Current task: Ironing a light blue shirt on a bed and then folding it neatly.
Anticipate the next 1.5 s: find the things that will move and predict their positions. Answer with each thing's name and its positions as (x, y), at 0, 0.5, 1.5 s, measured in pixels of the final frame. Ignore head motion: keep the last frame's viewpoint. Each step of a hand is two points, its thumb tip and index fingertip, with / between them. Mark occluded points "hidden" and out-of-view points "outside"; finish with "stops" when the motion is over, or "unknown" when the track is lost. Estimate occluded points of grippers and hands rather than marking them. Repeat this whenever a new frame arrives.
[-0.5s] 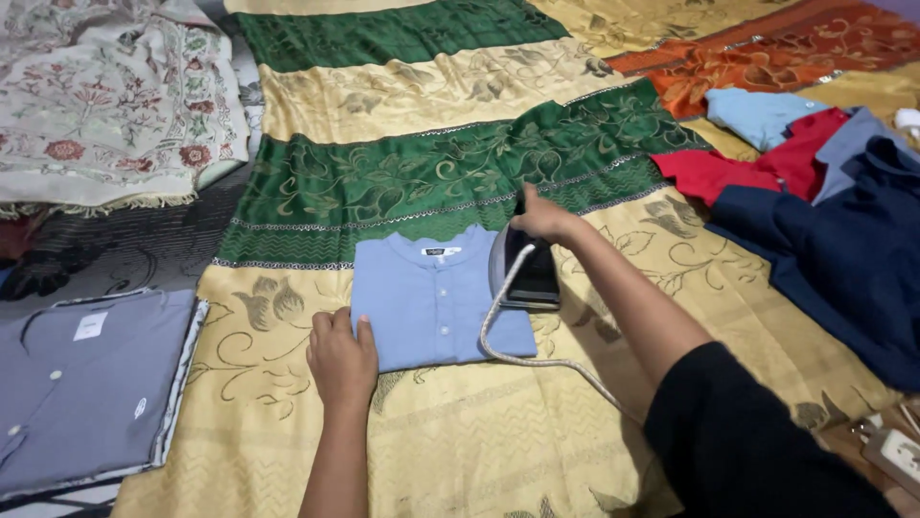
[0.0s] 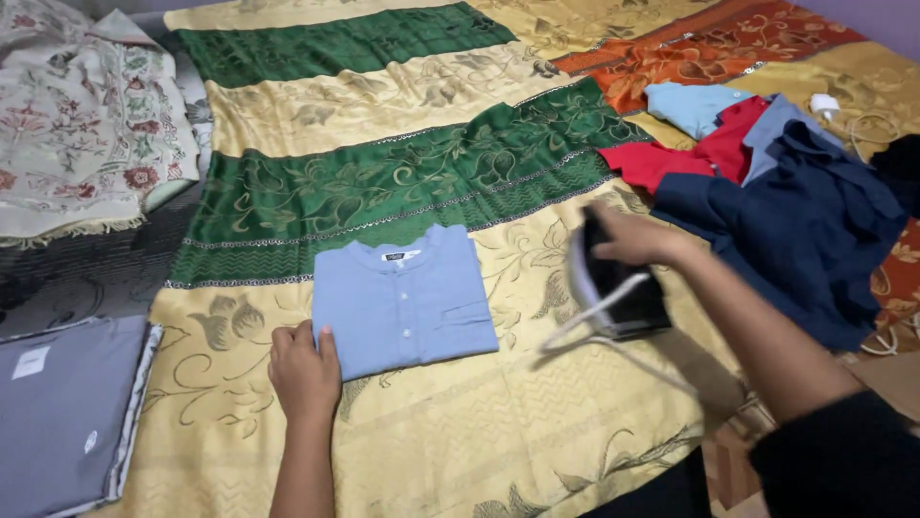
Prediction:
folded light blue shirt: (404, 304) (406, 308) (312, 311)
black corded clothes iron: (618, 282) (692, 295) (622, 284)
left hand: (326, 331)/(310, 324) (332, 323)/(308, 328) (195, 317)/(178, 315)
right hand: (599, 255)/(590, 204) (636, 231)/(653, 199) (371, 297)/(379, 284)

